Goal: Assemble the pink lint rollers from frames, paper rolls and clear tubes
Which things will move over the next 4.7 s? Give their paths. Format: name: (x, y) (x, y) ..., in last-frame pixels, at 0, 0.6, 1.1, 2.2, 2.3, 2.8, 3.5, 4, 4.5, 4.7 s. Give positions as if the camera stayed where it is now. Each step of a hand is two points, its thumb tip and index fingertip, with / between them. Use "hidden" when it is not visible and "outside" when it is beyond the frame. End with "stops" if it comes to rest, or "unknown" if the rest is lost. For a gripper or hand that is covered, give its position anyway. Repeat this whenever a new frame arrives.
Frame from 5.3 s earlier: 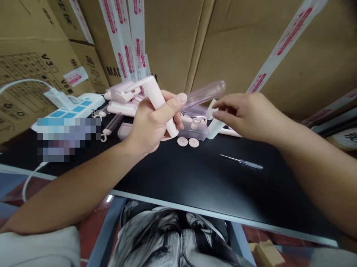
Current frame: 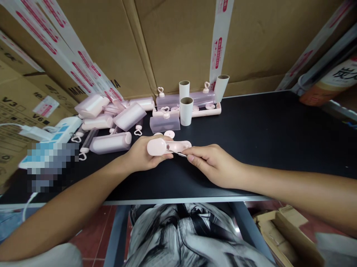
left hand: (171, 157)/(173, 143) (172, 155)/(173, 141) (175, 151)/(173, 140) (171, 158)/(175, 148) (170, 158)/(175, 146) (175, 157)/(176, 143) (176, 152)/(173, 137) (176, 155)/(173, 139) (177, 152)/(174, 138) (177, 152)/(173, 137)
right hand: (188, 158)/(182, 163) (187, 159)/(181, 164) (187, 157)/(177, 158) (189, 161)/(187, 170) (189, 161)/(187, 170) (189, 160)/(184, 167) (186, 158)/(179, 161) stops

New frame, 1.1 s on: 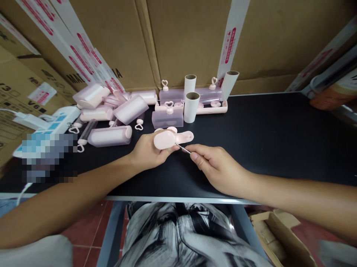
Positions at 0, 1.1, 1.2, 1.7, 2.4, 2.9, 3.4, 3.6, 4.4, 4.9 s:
pink lint roller frame: (173, 139) (175, 148) (175, 147) (173, 145) (172, 140) (172, 141) (173, 140) (172, 139) (173, 144) (173, 143)
left hand: (176, 148)/(175, 137) (172, 155)/(177, 145) (171, 155)/(177, 143) (177, 155)/(179, 140) (178, 149)/(175, 134) (178, 152)/(176, 135) (179, 150)/(176, 134) (179, 149)/(176, 134) (178, 154)/(177, 139) (179, 152)/(176, 136)
right hand: (190, 156)/(179, 155) (191, 160)/(189, 168) (192, 160)/(189, 169) (191, 159)/(186, 165) (189, 157)/(180, 159) (191, 157)/(180, 160) (189, 157)/(181, 160) (189, 156)/(181, 160) (191, 159)/(183, 165) (190, 157)/(182, 162)

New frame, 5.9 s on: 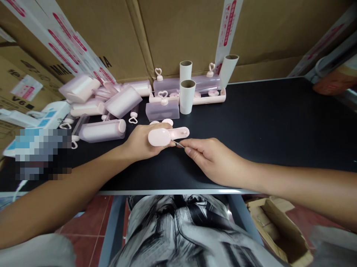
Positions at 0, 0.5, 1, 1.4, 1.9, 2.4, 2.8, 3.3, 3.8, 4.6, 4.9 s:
pink lint roller frame: (168, 135) (168, 134) (166, 130) (171, 137) (170, 136) (165, 153) (162, 151) (160, 154) (160, 153) (164, 147) (165, 147)
small screwdriver: (184, 147) (184, 146) (185, 141) (192, 128) (197, 124) (184, 148) (182, 146) (178, 149) (177, 149) (179, 147) (179, 146)
left hand: (175, 145)/(171, 129) (175, 145)/(171, 128) (175, 141)/(172, 129) (176, 149)/(177, 147) (177, 147)/(173, 148) (165, 143)/(161, 156) (164, 142)/(161, 148) (172, 128)/(161, 145) (171, 128)/(163, 144) (173, 125)/(166, 136) (175, 125)/(167, 136)
right hand: (184, 150)/(178, 157) (185, 149)/(178, 156) (188, 142)/(187, 151) (176, 158)/(190, 139) (175, 154)/(192, 139) (188, 150)/(190, 155) (187, 148)/(187, 150) (183, 151)/(185, 157) (181, 150)/(181, 156) (185, 151)/(185, 154) (188, 152)/(188, 155)

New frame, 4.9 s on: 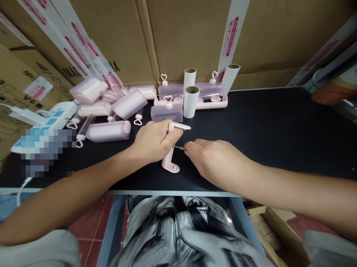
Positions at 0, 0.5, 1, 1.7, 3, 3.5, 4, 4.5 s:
pink lint roller frame: (170, 148) (168, 147) (162, 142) (180, 138) (220, 121) (209, 132) (187, 135) (158, 141)
clear pinkish handle tube: hidden hidden hidden hidden (174, 140) (168, 138) (161, 139) (161, 139)
small screwdriver: (183, 148) (182, 148) (188, 133) (187, 139) (226, 114) (217, 124) (212, 121) (259, 114)
left hand: (180, 128)/(171, 138) (179, 127)/(169, 139) (169, 117)/(162, 134) (179, 113)/(177, 130) (177, 144)/(179, 140) (179, 139)/(183, 118) (170, 119)/(172, 118) (143, 128)/(142, 131)
right hand: (191, 154)/(191, 157) (190, 153)/(190, 156) (183, 144)/(193, 149) (172, 150)/(180, 152) (219, 128)/(228, 128) (207, 136)/(215, 138) (210, 124)/(216, 129) (251, 109)/(254, 113)

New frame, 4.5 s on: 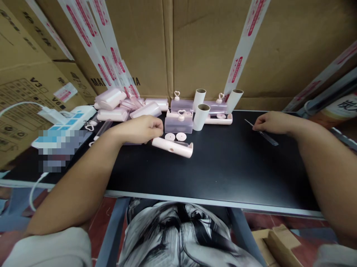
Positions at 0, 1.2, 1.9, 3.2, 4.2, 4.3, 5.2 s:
pink lint roller frame: (172, 148) (175, 151) (175, 152) (168, 155) (175, 144) (175, 144) (181, 146)
clear pinkish handle tube: (183, 145) (179, 142) (180, 143) (175, 144) (172, 118) (175, 118) (219, 140)
left hand: (161, 135)/(158, 138) (170, 144)/(169, 143) (172, 141)/(172, 138) (171, 143)/(173, 140) (174, 119)/(171, 115) (176, 117)/(172, 114) (185, 107)/(182, 112)
right hand: (254, 127)/(256, 131) (188, 154)/(186, 150) (187, 153)/(185, 148) (186, 153)/(184, 146) (190, 146)/(188, 141) (191, 143)/(190, 135) (213, 132)/(207, 133)

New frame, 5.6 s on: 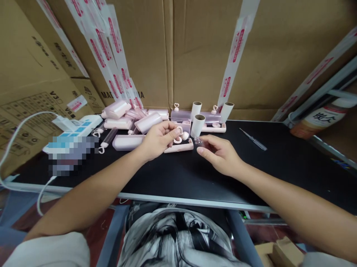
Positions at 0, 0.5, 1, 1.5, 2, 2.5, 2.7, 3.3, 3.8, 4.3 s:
clear pinkish handle tube: (201, 144) (211, 138) (202, 145) (194, 156) (197, 154) (187, 128) (171, 107) (174, 112) (174, 122) (193, 134)
pink heart-loop cap: (181, 135) (181, 140) (180, 142) (175, 148) (177, 145) hidden hidden hidden (177, 144) (202, 150)
left hand: (187, 131)/(179, 135) (186, 137)/(174, 143) (188, 141)/(173, 145) (188, 154)/(173, 151) (191, 146)/(176, 148) (177, 135)/(179, 127) (168, 119)/(166, 115) (173, 125)/(172, 120) (182, 133)/(176, 130) (180, 151)/(179, 146)
right hand: (198, 149)/(195, 145) (212, 140)/(219, 135) (202, 152)/(201, 143) (199, 163)/(193, 152) (198, 160)/(189, 150) (192, 136)/(190, 127) (187, 126)/(187, 124) (197, 126)/(195, 114) (194, 120)/(193, 113) (185, 133)/(191, 136)

